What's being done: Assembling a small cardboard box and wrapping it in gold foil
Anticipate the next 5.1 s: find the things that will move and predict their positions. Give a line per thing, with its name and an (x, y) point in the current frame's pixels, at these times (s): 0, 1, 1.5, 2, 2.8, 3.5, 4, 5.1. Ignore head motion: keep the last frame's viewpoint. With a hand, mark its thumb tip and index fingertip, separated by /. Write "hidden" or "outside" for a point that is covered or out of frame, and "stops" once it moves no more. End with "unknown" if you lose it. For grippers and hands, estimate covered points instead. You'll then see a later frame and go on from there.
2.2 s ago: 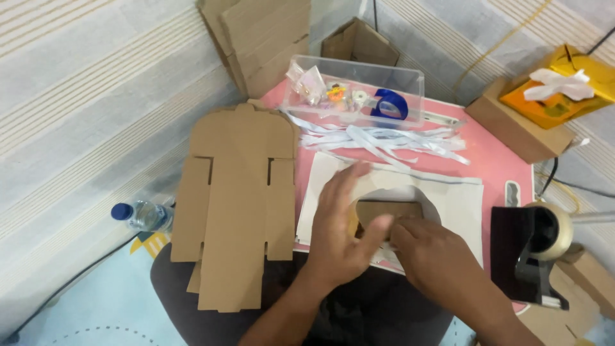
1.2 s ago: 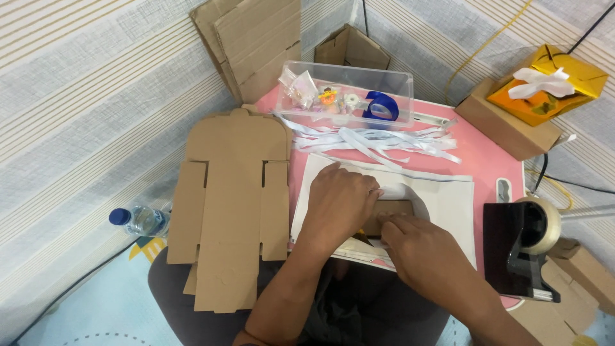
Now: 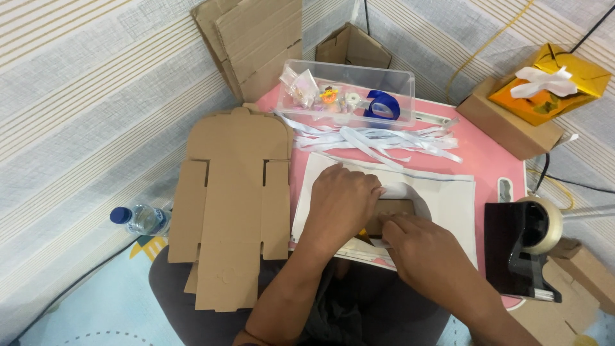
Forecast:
left hand: (377, 188)/(369, 190) (380, 188)/(369, 193) (380, 187)/(371, 192) (367, 235)/(343, 189) (356, 246)/(340, 231) (367, 240)/(342, 196) (374, 239)/(352, 192) (380, 247)/(349, 192)
right hand: (391, 245)/(391, 239) (389, 245)/(390, 240) (390, 245)/(391, 241) (390, 245)/(388, 234) (392, 253)/(384, 222) (399, 259)/(389, 218) (399, 258)/(391, 219) (398, 240)/(393, 230)

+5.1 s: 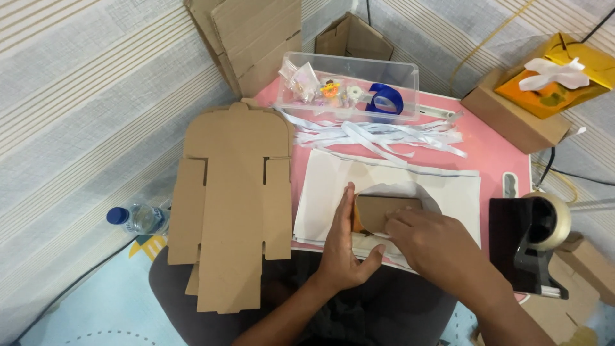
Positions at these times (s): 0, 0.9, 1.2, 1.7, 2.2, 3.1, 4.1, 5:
left hand: (382, 247)/(350, 191) (392, 198)/(392, 153) (370, 195)/(379, 155) (380, 181)/(390, 165) (389, 184)/(397, 168) (388, 189)/(393, 175) (389, 214)/(392, 208) (349, 250)/(346, 240)

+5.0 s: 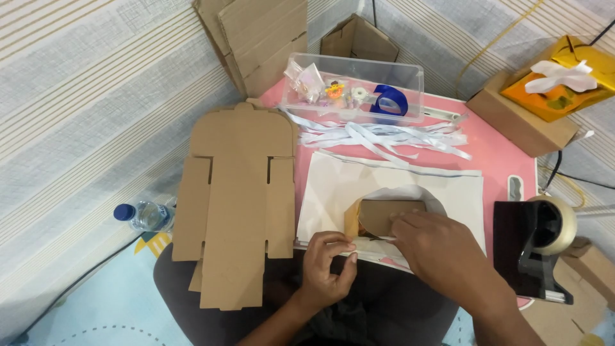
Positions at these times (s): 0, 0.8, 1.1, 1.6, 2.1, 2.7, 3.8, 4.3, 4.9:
left hand: (353, 255)/(350, 245) (351, 246)/(353, 227) (353, 249)/(350, 229) (347, 252)/(350, 215) (350, 250)/(350, 211) (362, 262)/(360, 216) (354, 256)/(348, 229) (359, 255)/(361, 231) (360, 257)/(363, 223)
right hand: (400, 239)/(398, 231) (398, 243)/(396, 227) (400, 245)/(399, 226) (398, 246)/(401, 227) (401, 247)/(401, 228) (404, 247)/(402, 229) (405, 247)/(400, 226) (410, 250)/(404, 233) (407, 255)/(414, 247)

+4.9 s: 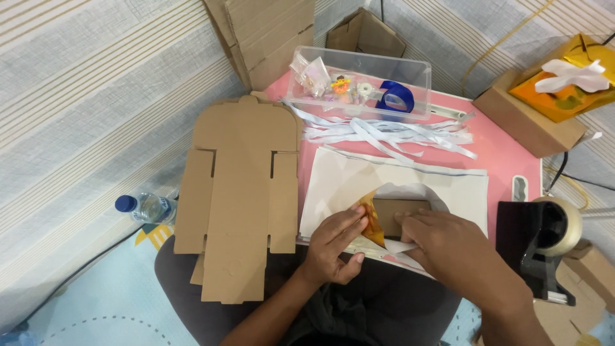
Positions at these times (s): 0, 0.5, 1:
left hand: (363, 253)/(367, 219) (369, 253)/(374, 219) (375, 249)/(374, 221)
right hand: (410, 252)/(417, 245) (398, 248)/(412, 237) (398, 246)/(407, 230)

